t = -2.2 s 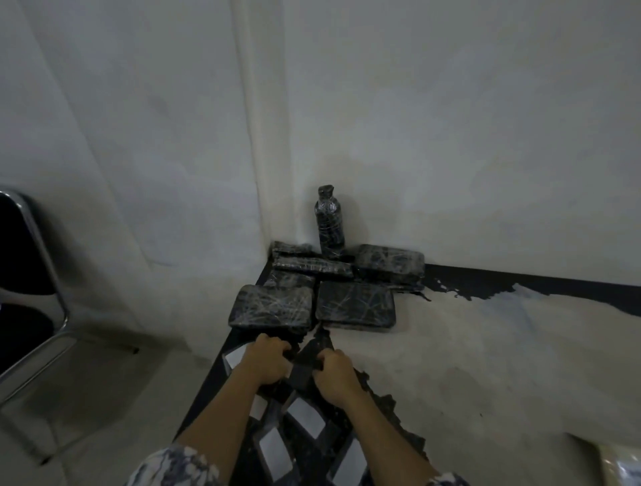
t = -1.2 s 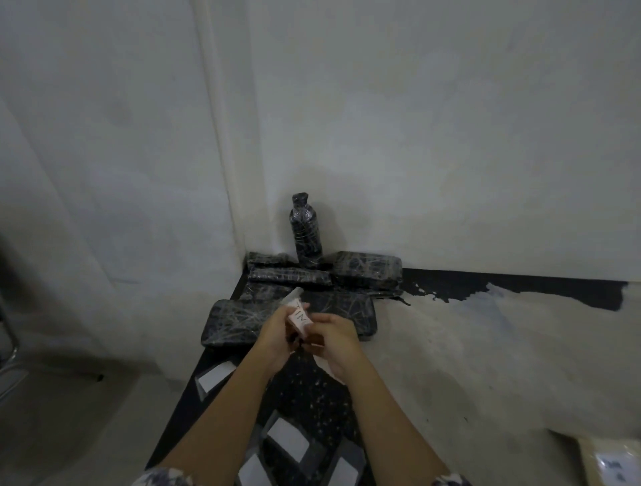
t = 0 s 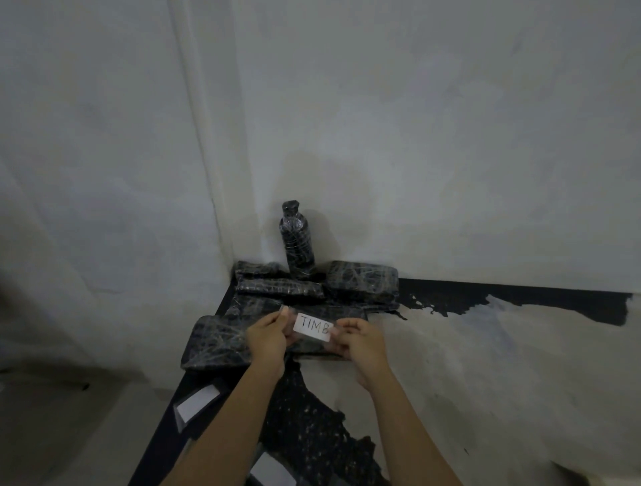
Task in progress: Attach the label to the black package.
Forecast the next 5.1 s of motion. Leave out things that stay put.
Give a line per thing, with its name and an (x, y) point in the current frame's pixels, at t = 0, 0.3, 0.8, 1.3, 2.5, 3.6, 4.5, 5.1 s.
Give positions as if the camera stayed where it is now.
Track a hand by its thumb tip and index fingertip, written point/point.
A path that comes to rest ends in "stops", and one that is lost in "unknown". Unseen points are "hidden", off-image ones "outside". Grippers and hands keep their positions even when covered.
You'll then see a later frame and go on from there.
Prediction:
white taped label marked TIM B: (314, 327) (324, 322) (339, 337) (340, 342) (340, 341) (340, 341) (335, 333) (336, 333)
white taped label marked TIM C: (197, 403) (197, 403) (197, 403) (197, 403) (197, 403) (197, 403) (181, 416) (222, 380)
flat black wrapped package: (329, 332) (329, 332) (340, 341) (337, 344) (340, 343) stops
left hand: (286, 310)/(293, 313) (300, 309)/(301, 314) (315, 321)/(314, 332) (305, 332)/(303, 337) (334, 335)/(294, 321) (314, 333)/(292, 326) (221, 398)/(215, 396) (251, 357)/(249, 379)
right hand: (332, 330)/(334, 327) (348, 316)/(345, 318) (363, 327)/(362, 338) (363, 329)/(371, 337) (358, 331)/(385, 336) (365, 331)/(382, 337) (304, 401)/(315, 372) (288, 354)/(288, 343)

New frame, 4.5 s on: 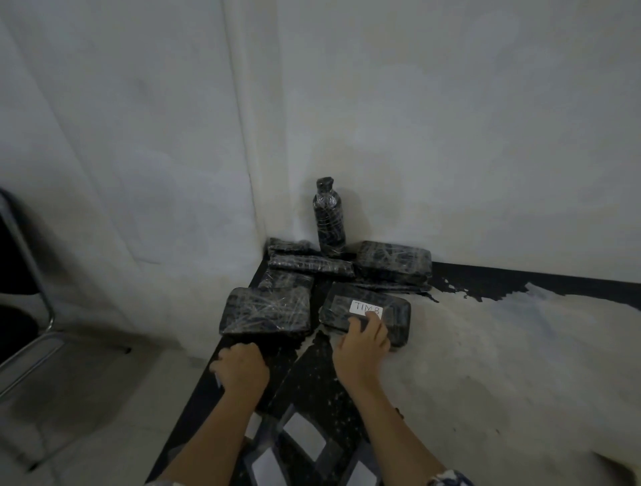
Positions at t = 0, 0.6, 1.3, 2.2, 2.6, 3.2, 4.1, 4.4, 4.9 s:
white taped label marked TIM C: (218, 375) (256, 345) (301, 309) (268, 307) (268, 308) (268, 310) stops
left hand: (255, 361)/(250, 360) (284, 325)/(283, 344) (288, 308)/(286, 305) (253, 305)/(249, 308) (233, 296)/(232, 298) (261, 304)/(216, 301) (243, 305)/(227, 311) (253, 307)/(220, 306) (240, 312)/(229, 308)
right hand: (333, 371)/(345, 345) (319, 325)/(319, 315) (319, 312)/(315, 314) (294, 297)/(295, 295) (288, 305)/(289, 294) (281, 302)/(297, 296) (296, 297)/(306, 295) (285, 298)/(310, 287) (303, 316)/(315, 290)

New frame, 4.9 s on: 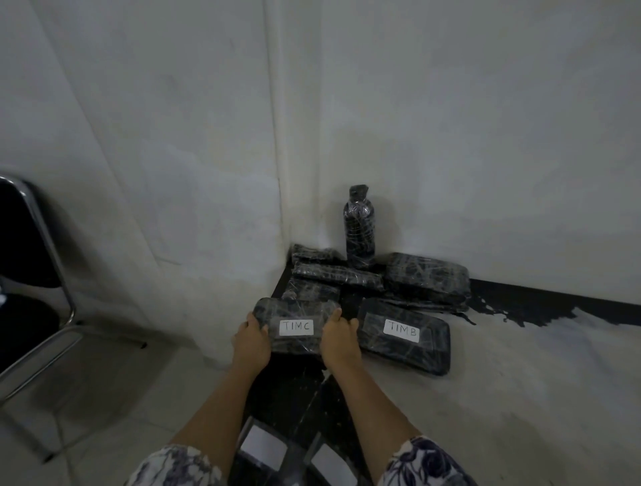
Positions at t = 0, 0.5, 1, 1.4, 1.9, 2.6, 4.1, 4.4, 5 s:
white taped label marked TIM A: (263, 446) (263, 446) (266, 442) (266, 431) (272, 426) (259, 413) (304, 365) (319, 342) (327, 323)
plain white taped label: outside outside outside outside outside (314, 483) (329, 447) stops
left hand: (264, 325)/(252, 319) (247, 354)/(248, 366) (250, 401)/(244, 407) (254, 402)/(255, 400) (270, 419)/(270, 413) (264, 398)/(255, 388) (295, 366)/(290, 352) (316, 317)/(327, 326) (305, 324)/(313, 319)
right hand: (331, 334)/(344, 306) (316, 359)/(314, 353) (282, 444)/(285, 419) (280, 424)/(280, 416) (293, 436)/(294, 430) (313, 455)/(325, 448) (300, 375)/(313, 373) (303, 344)/(297, 338) (334, 319)/(344, 314)

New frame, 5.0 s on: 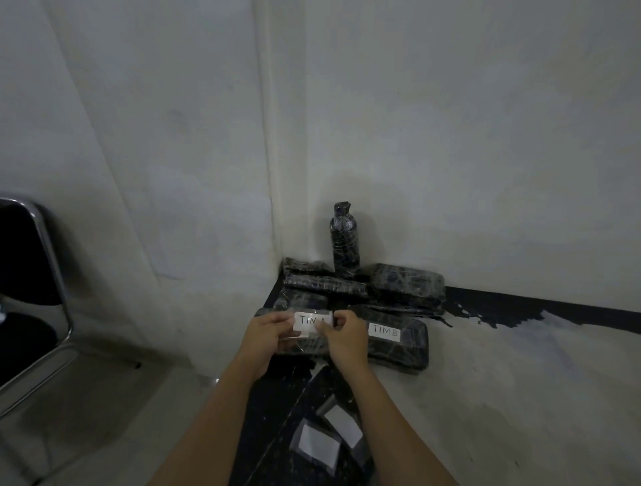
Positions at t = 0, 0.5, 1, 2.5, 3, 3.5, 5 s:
white taped label marked TIM A: (312, 322) (304, 296) (297, 292) (301, 306) stops
left hand: (293, 323)/(300, 318) (285, 293)/(285, 291) (281, 283)/(277, 285) (296, 299)/(281, 301) (280, 297)/(273, 303) (270, 297)/(265, 297) (308, 304)/(303, 316)
right hand: (319, 319)/(329, 315) (325, 294)/(320, 294) (319, 290)/(317, 290) (314, 302)/(327, 304) (319, 294)/(328, 300) (330, 296)/(329, 301) (318, 320)/(313, 328)

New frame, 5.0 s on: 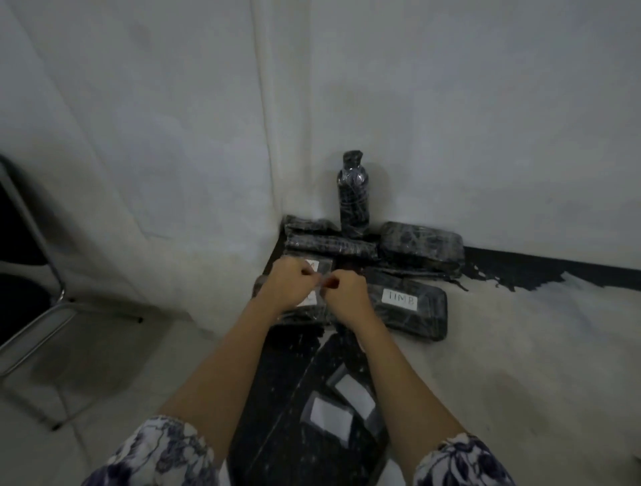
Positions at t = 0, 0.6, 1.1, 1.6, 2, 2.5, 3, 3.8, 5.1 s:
white taped label marked TIM B: hidden outside outside (315, 351) (303, 323) (327, 334) (329, 329) (329, 327) (332, 292)
left hand: (316, 273)/(310, 285) (295, 440)/(292, 438) (295, 436)/(288, 434) (314, 299)/(314, 309) (300, 313)/(303, 309) (314, 332)/(319, 329) (311, 324)/(319, 326) (300, 316)/(305, 317) (331, 285)/(322, 280)
right hand: (328, 289)/(322, 298) (314, 447)/(316, 441) (308, 475)/(312, 473) (310, 319)/(303, 317) (314, 329)/(317, 323) (336, 327)/(340, 325) (339, 326)/(342, 325) (343, 329)/(344, 330) (339, 269)/(335, 271)

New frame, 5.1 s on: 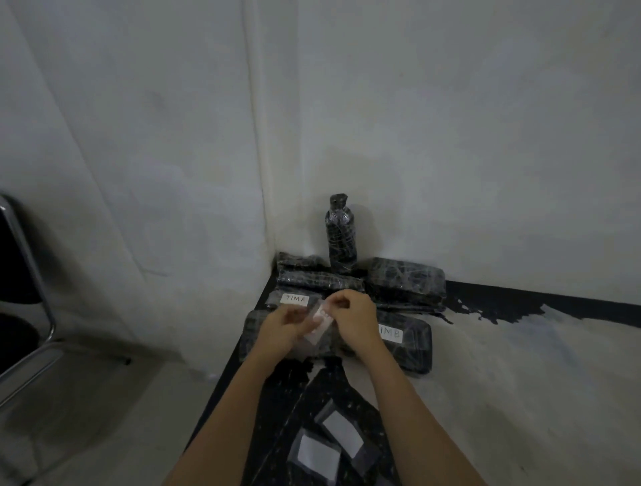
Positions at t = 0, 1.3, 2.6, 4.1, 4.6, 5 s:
white taped label marked TIM B: (319, 325) (342, 243) stops
left hand: (318, 317)/(310, 313) (324, 241)/(327, 238) (325, 233)/(338, 240) (343, 267)/(322, 247) (293, 324)/(292, 316) (218, 430)/(213, 434)
right hand: (325, 303)/(322, 304) (358, 242)/(353, 239) (360, 236)/(355, 234) (365, 247)/(362, 243) (316, 316)/(307, 315) (230, 459)/(239, 461)

